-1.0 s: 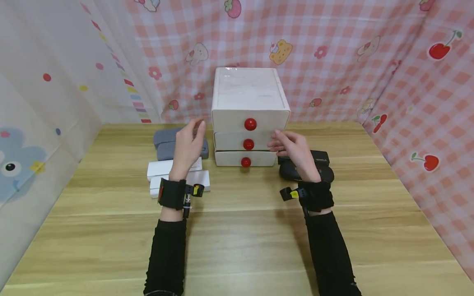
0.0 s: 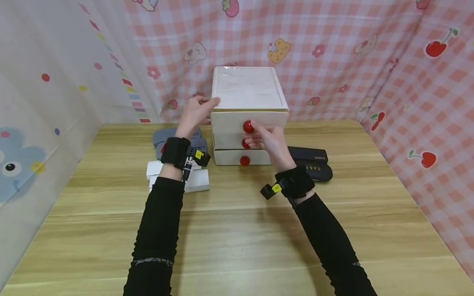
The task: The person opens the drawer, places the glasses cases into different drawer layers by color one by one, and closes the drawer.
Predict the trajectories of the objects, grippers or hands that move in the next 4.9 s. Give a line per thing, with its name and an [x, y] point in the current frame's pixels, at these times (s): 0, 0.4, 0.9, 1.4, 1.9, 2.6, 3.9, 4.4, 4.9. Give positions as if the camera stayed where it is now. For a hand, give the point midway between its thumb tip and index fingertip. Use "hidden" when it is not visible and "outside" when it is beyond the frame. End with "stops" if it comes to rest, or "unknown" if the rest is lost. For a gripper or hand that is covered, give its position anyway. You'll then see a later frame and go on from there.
white drawer with red knob: [249, 123] [250, 133] [251, 144] [252, 149] stops
black oval glasses case: [307, 171] [307, 171] [307, 171] [307, 171] [307, 171] [305, 170] [307, 100] [255, 123] [251, 132]
right hand: [247, 127] [248, 138] [250, 151] [255, 162] [287, 171] [300, 170] [304, 105] [255, 126] [248, 136]

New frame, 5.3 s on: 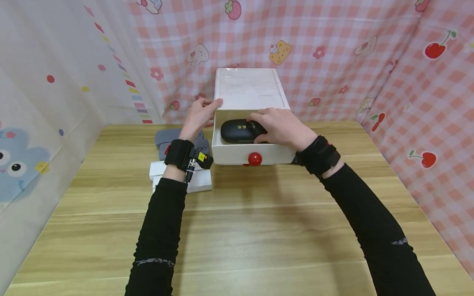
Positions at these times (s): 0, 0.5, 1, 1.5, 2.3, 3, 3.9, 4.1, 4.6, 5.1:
black oval glasses case: [252, 132] [252, 130] [249, 119] stops
black rectangular glasses case: [304, 156] [304, 156] [304, 156] [304, 156] [303, 155] [311, 136] [303, 102] [283, 114] [259, 132] [251, 135]
right hand: [248, 134] [246, 141] [245, 134] [286, 111] [296, 155] [310, 137] [297, 106] [278, 116] [257, 133] [249, 137]

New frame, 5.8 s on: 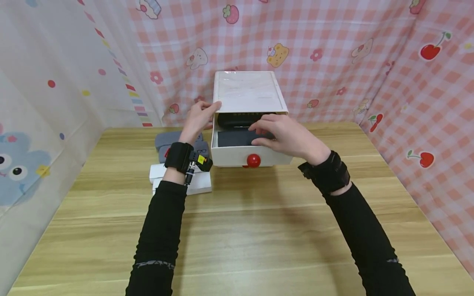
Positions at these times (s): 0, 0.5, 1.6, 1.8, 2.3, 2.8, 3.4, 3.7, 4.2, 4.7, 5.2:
white drawer with red knob: [253, 151] [253, 150] [250, 124] stops
white drawer with red knob: hidden hidden [248, 143] [248, 143] [248, 143] [248, 143] [248, 143] [248, 143] [248, 146] [248, 153] [248, 162]
left hand: [218, 107] [217, 106] [218, 107] [218, 107] [210, 107] [243, 147] [249, 145] [249, 146] [248, 150] [249, 157] [250, 168]
right hand: [250, 141] [245, 164] [244, 130] [243, 129] [258, 107] [268, 96] stops

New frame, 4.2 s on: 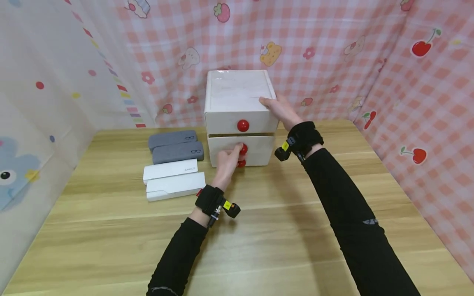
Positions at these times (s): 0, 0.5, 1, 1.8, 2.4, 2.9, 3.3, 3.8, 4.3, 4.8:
white drawer with red knob: [241, 146] [242, 152] [242, 162] [243, 166] stops
white rectangular glasses case: [176, 187] [176, 187] [176, 187] [176, 187] [176, 187] [178, 185] [177, 185] [167, 166] [188, 146] [226, 148]
left hand: [242, 149] [243, 156] [244, 168] [226, 192] [190, 185] [188, 184] [188, 184] [181, 166] [201, 148] [235, 149]

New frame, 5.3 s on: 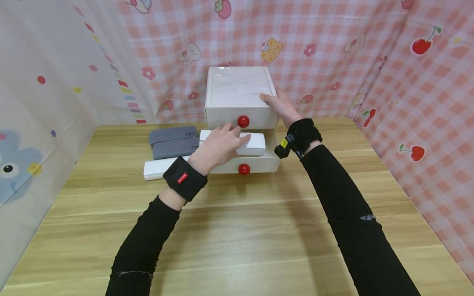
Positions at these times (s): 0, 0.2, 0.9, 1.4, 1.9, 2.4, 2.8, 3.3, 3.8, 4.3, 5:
white rectangular glasses case: [233, 143] [234, 144] [239, 144] [240, 144] [239, 136] stops
white rectangular glasses case: [164, 168] [164, 168] [164, 168] [164, 168] [164, 168] [164, 168] [164, 168] [164, 168] [171, 166] stops
left hand: [242, 145] [243, 147] [245, 150] [246, 155] [249, 154] [247, 149] [232, 145] [196, 149] [180, 166] stops

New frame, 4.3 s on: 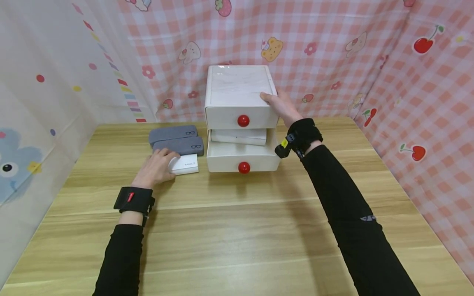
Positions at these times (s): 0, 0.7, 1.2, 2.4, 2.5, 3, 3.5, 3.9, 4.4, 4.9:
white rectangular glasses case: [171, 165] [173, 168] [172, 159] [219, 144] [225, 144] [238, 145] [241, 149] [240, 151] [239, 147] [239, 147]
left hand: [178, 165] [179, 167] [177, 159] [222, 146] [228, 146] [244, 148] [246, 151] [243, 150] [245, 150] [248, 168]

